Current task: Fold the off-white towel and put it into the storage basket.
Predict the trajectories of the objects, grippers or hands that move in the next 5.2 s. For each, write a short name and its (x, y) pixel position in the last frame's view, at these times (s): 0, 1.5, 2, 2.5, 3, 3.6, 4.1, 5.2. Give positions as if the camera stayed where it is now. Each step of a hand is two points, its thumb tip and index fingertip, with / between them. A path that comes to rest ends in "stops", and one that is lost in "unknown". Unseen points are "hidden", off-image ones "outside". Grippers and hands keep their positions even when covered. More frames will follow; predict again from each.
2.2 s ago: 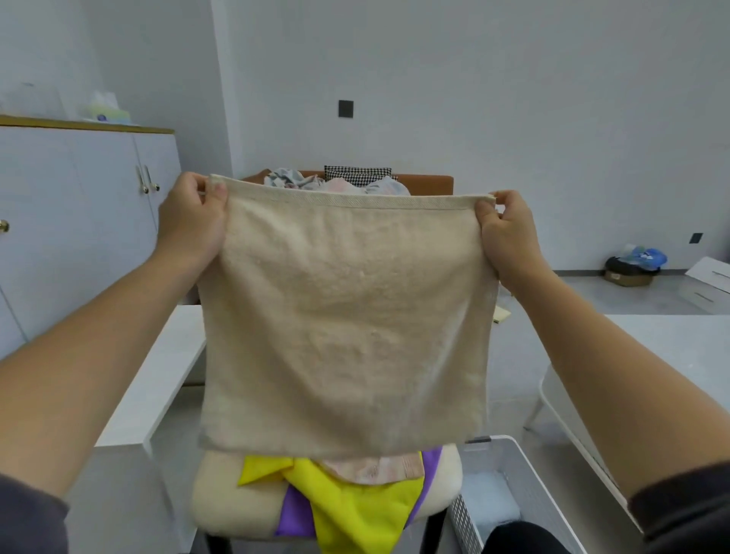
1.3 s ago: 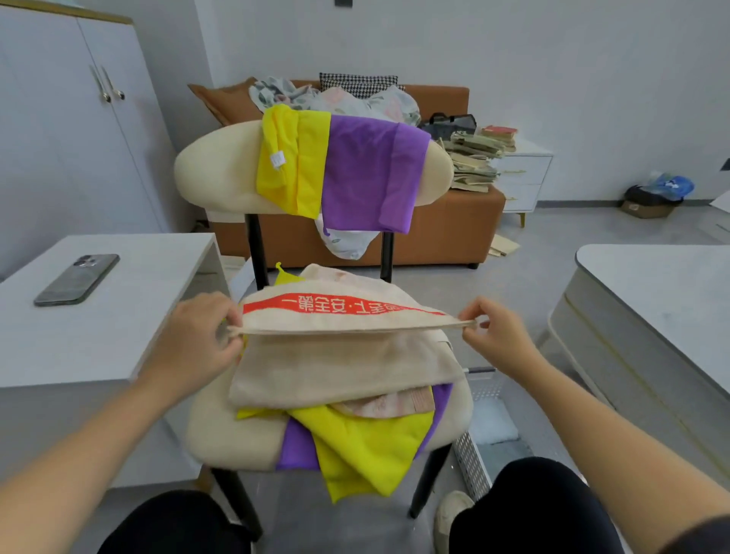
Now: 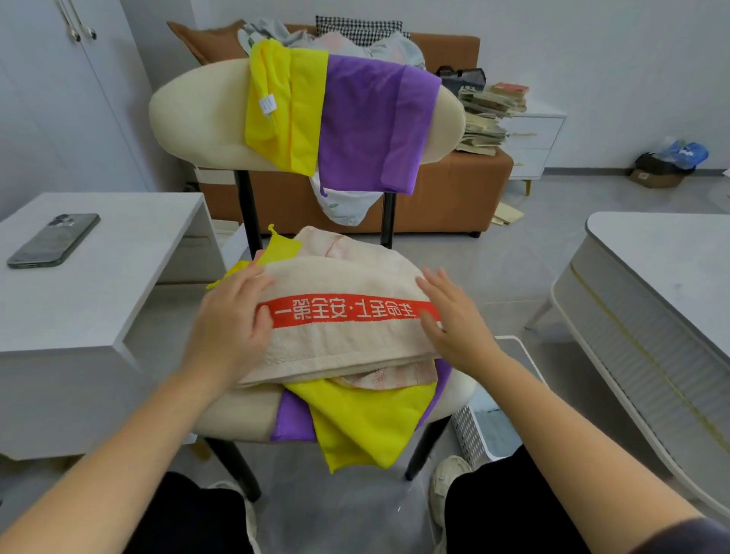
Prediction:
off-white towel with red band: (342, 318) (328, 318) (328, 313) (356, 314) (359, 323) (355, 319) (411, 299) (409, 315)
left hand: (264, 303)/(270, 282) (232, 271)/(238, 285) (264, 264)/(274, 271) (319, 268)/(330, 262) (333, 253)/(324, 259) (336, 286)/(320, 311) (387, 276)/(406, 277) (408, 275)/(386, 245)
right hand: (421, 309)/(416, 277) (309, 306)/(318, 264) (315, 305)/(313, 265) (356, 304)/(344, 296) (362, 292)/(371, 272) (364, 295)/(357, 284) (417, 253)/(391, 277) (429, 266)/(418, 260)

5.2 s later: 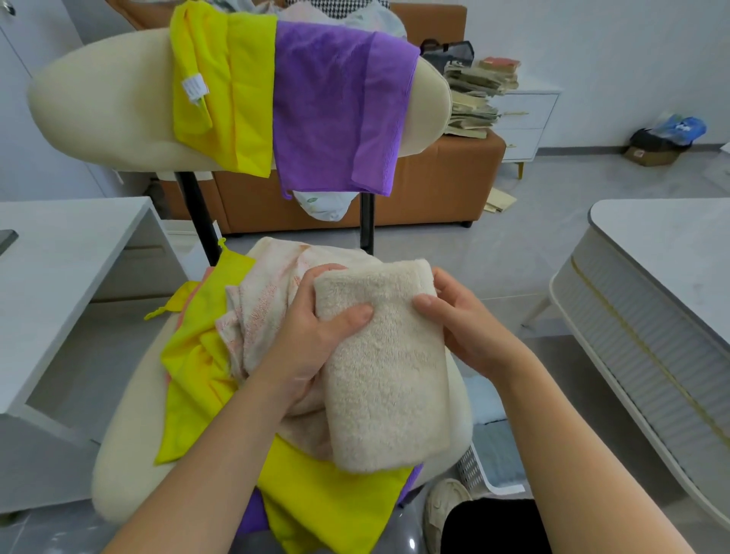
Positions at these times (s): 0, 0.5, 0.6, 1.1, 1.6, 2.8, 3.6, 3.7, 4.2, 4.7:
off-white towel with red band: (384, 363) (360, 368) (358, 369) (357, 346) (393, 288) (357, 303) (345, 295) (340, 301) (342, 312) (343, 304)
left hand: (380, 313)/(352, 271) (345, 318)/(325, 287) (339, 318)/(313, 293) (352, 306)/(324, 282) (331, 299)/(334, 281) (305, 293)/(317, 284) (311, 292)/(302, 264) (306, 295)/(301, 263) (287, 276)/(279, 273) (288, 270)/(288, 267)
right hand: (408, 297)/(396, 285) (386, 328)/(374, 316) (379, 331)/(372, 315) (378, 289)/(368, 289) (425, 277)/(420, 279) (392, 292)/(383, 294) (390, 295)/(384, 286) (389, 305)/(377, 296) (395, 281)/(387, 273) (402, 261)/(392, 277)

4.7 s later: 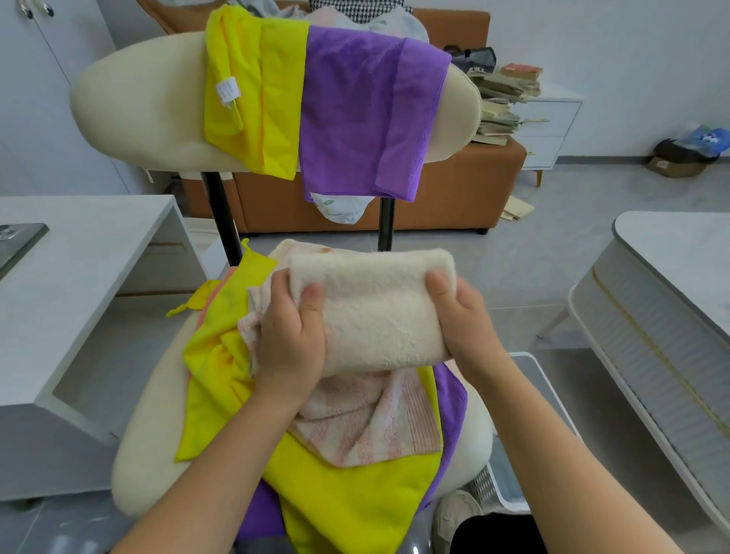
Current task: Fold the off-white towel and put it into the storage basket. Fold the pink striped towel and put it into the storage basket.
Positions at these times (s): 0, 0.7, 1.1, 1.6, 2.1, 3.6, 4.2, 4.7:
off-white towel with red band: (372, 311) (550, 394) (527, 461) (505, 469) (514, 463) (511, 478) stops
pink striped towel: (346, 394) (346, 394) (346, 394) (346, 394) (346, 394) (334, 371) (332, 338) (345, 331)
left hand: (314, 274)/(314, 270) (513, 379)/(476, 359) (510, 444)/(488, 417) (501, 463)/(497, 446) (510, 459)/(497, 443) (304, 333)/(317, 320) (229, 270)/(251, 290) (262, 302)/(267, 296)
right hand: (427, 268)/(416, 284) (598, 377)/(589, 380) (566, 441)/(566, 430) (533, 462)/(530, 445) (541, 448)/(524, 424) (390, 316)/(391, 322) (416, 318)/(419, 326) (464, 351)/(462, 357)

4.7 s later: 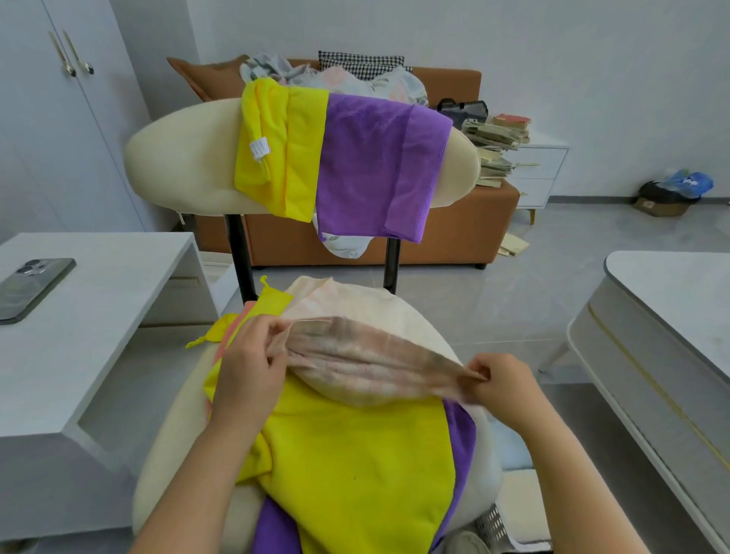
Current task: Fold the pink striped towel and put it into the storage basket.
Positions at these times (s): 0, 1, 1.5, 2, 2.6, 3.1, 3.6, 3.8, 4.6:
pink striped towel: (365, 363) (357, 311) (355, 321) (387, 261) (364, 349) (346, 364) (343, 384) stops
left hand: (283, 336)/(288, 330) (271, 315)/(248, 271) (277, 300)/(276, 264) (241, 204)/(213, 136) (252, 231)/(242, 180) (215, 309)/(252, 314) (255, 333)/(257, 344) (248, 328)/(255, 336) (241, 298)/(253, 311)
right hand: (470, 384)/(469, 390) (482, 309)/(469, 293) (480, 305)/(469, 291) (614, 184)/(629, 134) (507, 225)/(507, 186) (490, 329)/(474, 320) (449, 350)/(442, 371) (441, 344)/(439, 354) (440, 307)/(428, 313)

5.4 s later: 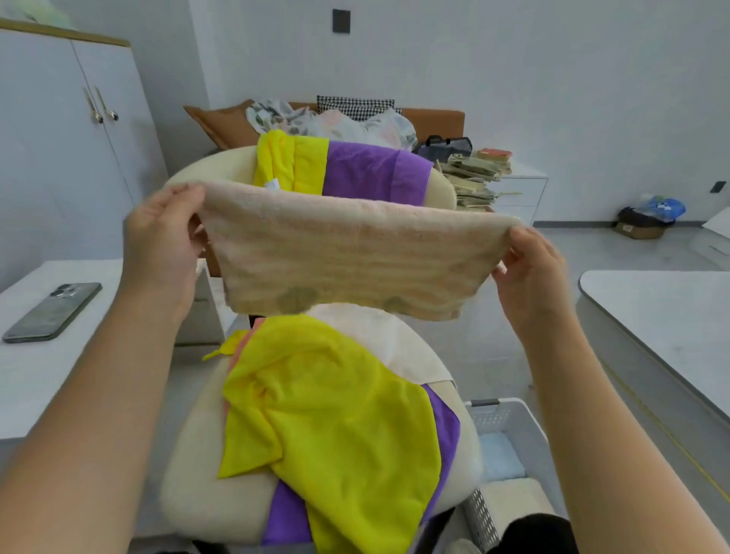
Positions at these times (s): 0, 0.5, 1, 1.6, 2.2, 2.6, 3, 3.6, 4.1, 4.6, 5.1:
pink striped towel: (351, 254) (346, 385) (345, 399) (340, 410) (342, 417) (342, 418) (342, 415) (340, 421) (339, 420) (346, 421) (366, 424)
left hand: (202, 190)/(223, 198) (242, 389)/(244, 410) (228, 409)/(226, 427) (222, 425)/(214, 451) (212, 457)/(204, 458) (233, 440)/(205, 456) (246, 369)/(239, 388) (240, 362)/(244, 373) (249, 378)/(229, 415) (264, 416)/(246, 398) (342, 395)/(334, 387)
right hand: (506, 230)/(497, 226) (444, 393)/(454, 418) (457, 435)/(465, 449) (457, 476)/(475, 485) (459, 504)/(466, 507) (449, 509)/(472, 518) (440, 400)/(451, 428) (450, 407)/(458, 414) (443, 394)/(446, 402) (414, 407)/(411, 380) (355, 399)/(349, 387)

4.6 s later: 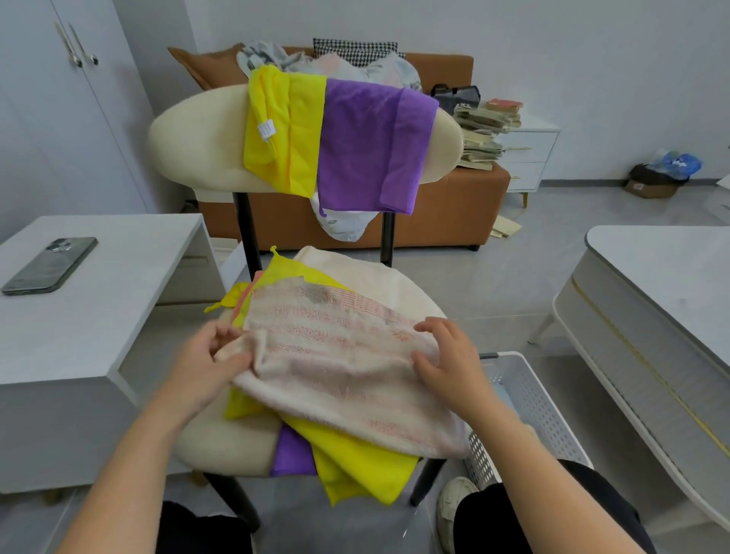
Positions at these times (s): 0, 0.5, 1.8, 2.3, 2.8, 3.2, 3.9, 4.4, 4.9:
pink striped towel: (348, 366) (368, 367) (347, 369) (342, 373) (344, 372) (344, 371) (344, 359) (340, 359) (351, 335)
left hand: (267, 360)/(249, 342) (344, 341)/(336, 332) (239, 296)/(241, 301) (257, 292)/(264, 297) (258, 291)/(265, 291) (258, 291)/(264, 290) (250, 277)/(264, 277) (246, 280)/(261, 279) (241, 240)/(259, 239)
right hand: (415, 354)/(413, 328) (357, 343)/(351, 333) (450, 289)/(450, 292) (424, 310)/(423, 319) (427, 303)/(428, 313) (439, 300)/(435, 308) (452, 270)/(435, 266) (427, 278)/(417, 273) (476, 254)/(471, 255)

